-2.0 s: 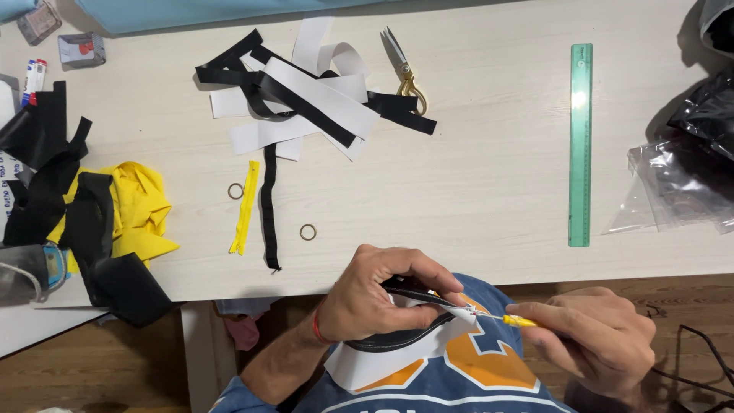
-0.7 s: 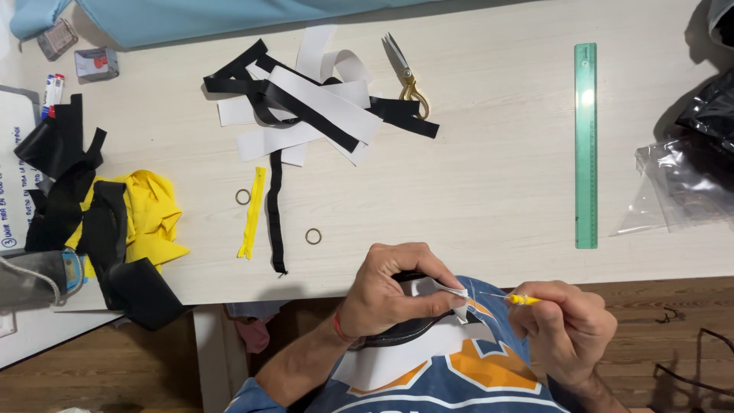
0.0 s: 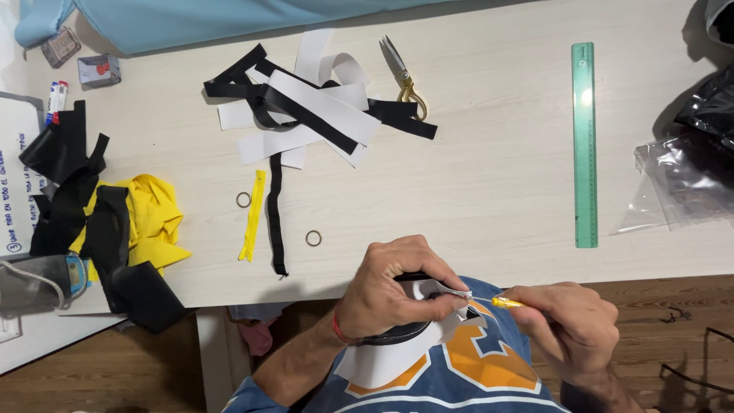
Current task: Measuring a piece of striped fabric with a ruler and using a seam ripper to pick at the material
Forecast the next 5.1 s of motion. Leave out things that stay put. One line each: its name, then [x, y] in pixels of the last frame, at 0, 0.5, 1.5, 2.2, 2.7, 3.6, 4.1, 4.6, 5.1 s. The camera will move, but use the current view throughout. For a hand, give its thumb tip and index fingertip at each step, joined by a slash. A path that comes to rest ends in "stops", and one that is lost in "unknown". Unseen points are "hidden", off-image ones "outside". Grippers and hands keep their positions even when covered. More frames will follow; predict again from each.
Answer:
black and white striped fabric: [399, 335] [401, 336] [403, 331] [409, 309] [466, 215] [424, 243] [439, 247] [449, 258] [448, 276]
yellow seam ripper: [502, 303] [503, 303] [492, 285] [534, 225] [558, 227] [502, 174] [536, 183] [548, 199] [535, 175]
left hand: [467, 299]/[462, 288] [466, 299]/[465, 288] [473, 291]/[470, 278] [467, 313]/[462, 236] [451, 276]/[456, 256] [386, 227]/[405, 172] [405, 230]/[411, 241] [445, 258]/[414, 249] [439, 275]/[429, 269]
right hand: [515, 310]/[509, 299] [515, 310]/[512, 303] [510, 283]/[490, 289] [476, 271]/[516, 256] [478, 257]/[521, 246] [431, 234]/[464, 196] [447, 226]/[494, 201] [463, 248]/[506, 222] [459, 248]/[503, 207]

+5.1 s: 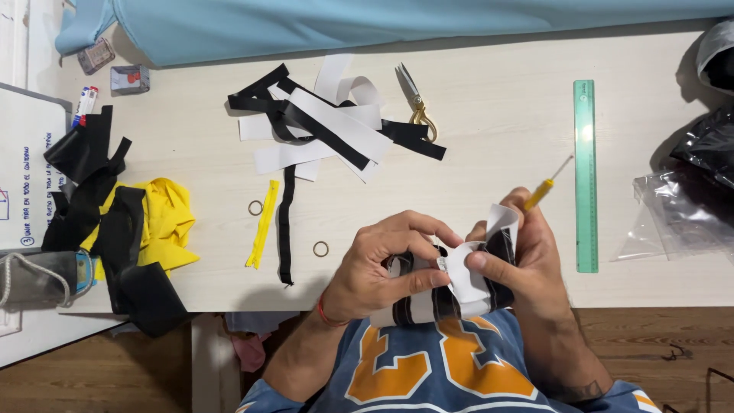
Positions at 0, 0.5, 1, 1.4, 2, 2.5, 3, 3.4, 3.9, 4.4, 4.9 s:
black and white striped fabric: [459, 281] [432, 287] [442, 249] [441, 247] [438, 243] [440, 243] [443, 250] [460, 270] [484, 263] [476, 269] [470, 271]
yellow seam ripper: [541, 190] [497, 173] [474, 289] [472, 290] [473, 285] [468, 282] [478, 276] [520, 179] [633, 175] [612, 198] [500, 158]
left hand: [452, 277]/[442, 272] [446, 267]/[426, 263] [431, 252]/[417, 260] [433, 257]/[416, 265] [430, 254]/[412, 263] [434, 253]/[415, 261] [437, 261]/[420, 267] [449, 275]/[437, 272] [451, 279]/[448, 254] [452, 279]/[449, 275] [462, 289]/[457, 287]
right hand: [469, 256]/[511, 220] [458, 212]/[481, 193] [469, 294]/[484, 305] [464, 294]/[494, 312] [472, 297]/[476, 297] [467, 293]/[474, 291] [480, 284]/[468, 283] [472, 259]/[501, 211] [551, 224]/[596, 203] [510, 254]/[569, 223] [462, 229]/[488, 191]

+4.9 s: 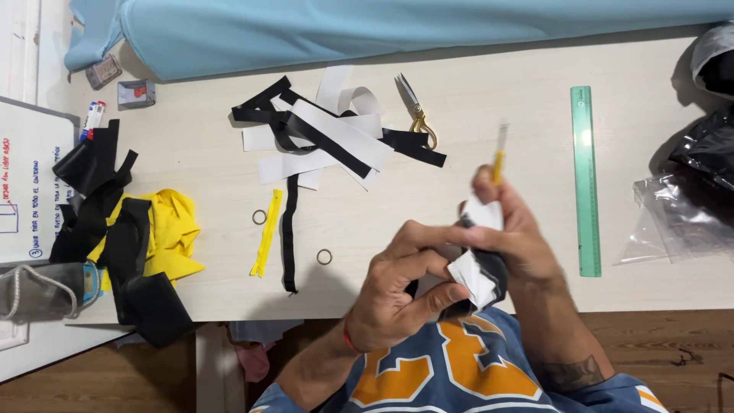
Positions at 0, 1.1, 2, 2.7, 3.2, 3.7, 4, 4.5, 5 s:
black and white striped fabric: [473, 275] [444, 232] [449, 233] [463, 256] [449, 269] [452, 227] [452, 228] [453, 228] [461, 247]
yellow seam ripper: [499, 164] [480, 275] [478, 268] [552, 179] [484, 176] [478, 281] [472, 273] [467, 267] [527, 176]
left hand: [465, 293]/[460, 291] [436, 255]/[423, 264] [446, 267]/[435, 270] [438, 271]/[432, 268] [438, 272]/[429, 273] [434, 259]/[424, 262] [436, 261]/[425, 264] [449, 267]/[437, 266] [435, 269]/[434, 261]
right hand: [464, 235]/[488, 197] [477, 277]/[487, 282] [487, 278]/[472, 287] [487, 242]/[528, 201] [442, 237]/[459, 190] [465, 278]/[475, 285] [468, 272]/[473, 284] [478, 270]/[477, 287] [476, 273]/[512, 205]

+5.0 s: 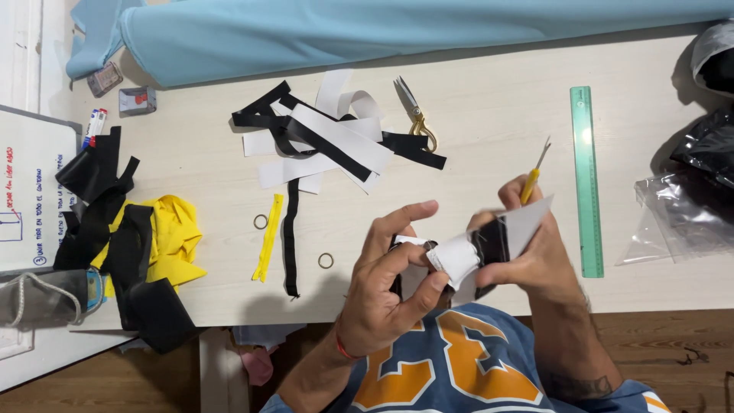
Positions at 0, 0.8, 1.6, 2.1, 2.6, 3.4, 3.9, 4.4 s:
black and white striped fabric: [464, 255] [465, 255] [444, 267] [452, 249] [452, 248] [448, 246] stops
yellow seam ripper: [531, 182] [553, 204] [504, 172] [475, 297] [472, 289] [466, 285] [465, 280] [475, 288]
left hand: [439, 277]/[438, 269] [434, 266]/[430, 267] [428, 275]/[425, 277] [437, 275]/[435, 277] [437, 277]/[436, 276] [439, 280]/[440, 278] [442, 280]/[445, 281] [438, 270]/[434, 268]
right hand: [480, 280]/[516, 212] [476, 271]/[527, 233] [493, 203]/[467, 181] [478, 295]/[489, 311] [474, 288]/[490, 306] [476, 291]/[472, 305] [474, 285]/[481, 305] [479, 288]/[482, 300]

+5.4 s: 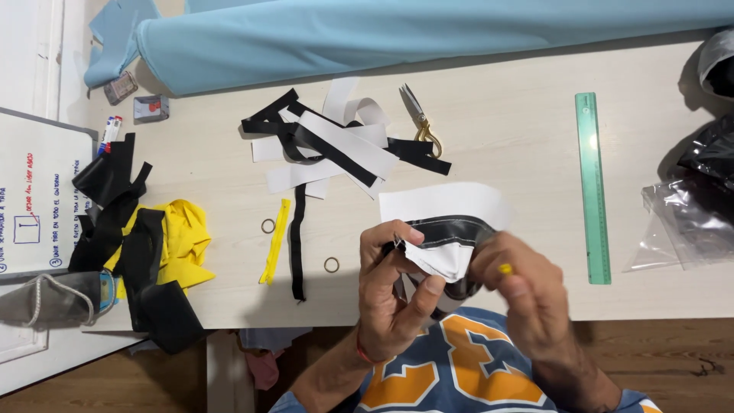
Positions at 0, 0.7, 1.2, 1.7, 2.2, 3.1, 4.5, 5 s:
black and white striped fabric: [442, 252] [456, 289] [451, 287] [448, 295] [441, 256] [443, 245] [448, 276] [469, 285]
yellow seam ripper: [505, 270] [498, 204] [504, 199] [461, 192] [525, 266] [462, 289] [514, 211] [525, 220]
left hand: [432, 276]/[435, 273] [427, 280]/[418, 283] [426, 276]/[418, 280] [438, 289]/[437, 291] [422, 272]/[429, 267] [428, 277]/[430, 272] [418, 293]/[414, 293] [450, 309]/[434, 300]
right hand: [511, 279]/[489, 295] [454, 275]/[488, 235] [453, 268]/[491, 227] [436, 276]/[463, 220] [525, 262]/[527, 296] [468, 292]/[478, 313] [455, 294]/[496, 233] [478, 292]/[512, 246]

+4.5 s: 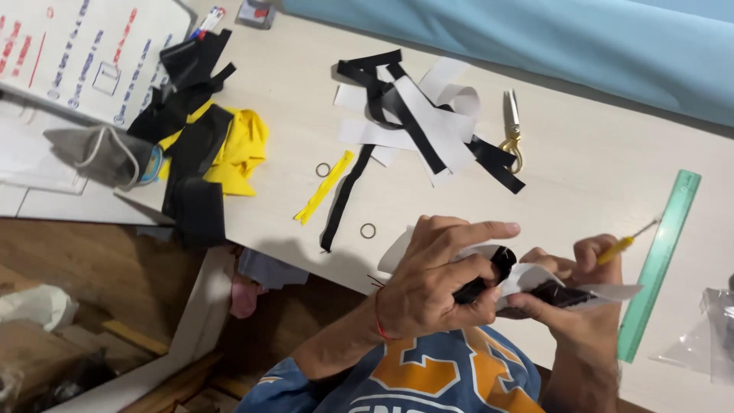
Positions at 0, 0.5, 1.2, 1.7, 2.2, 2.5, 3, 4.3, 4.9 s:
black and white striped fabric: [522, 281] [531, 299] [527, 316] [434, 306] [434, 245] [435, 245] [436, 246] [427, 243] [428, 244]
yellow seam ripper: [617, 248] [612, 262] [583, 229] [517, 206] [469, 289] [465, 291] [463, 292] [465, 289] [461, 285]
left hand: [492, 284]/[489, 283] [517, 312]/[495, 298] [517, 330]/[513, 332] [451, 290]/[450, 280] [432, 262]/[438, 256] [434, 260]/[436, 255] [436, 263]/[434, 260] [441, 266]/[445, 261] [443, 269]/[443, 264]
right hand: [514, 302]/[583, 261] [528, 310]/[582, 282] [534, 299]/[556, 248] [463, 251]/[497, 217] [467, 287]/[467, 295] [467, 294]/[469, 306] [465, 296]/[469, 312] [464, 296]/[458, 298] [466, 292]/[456, 302]

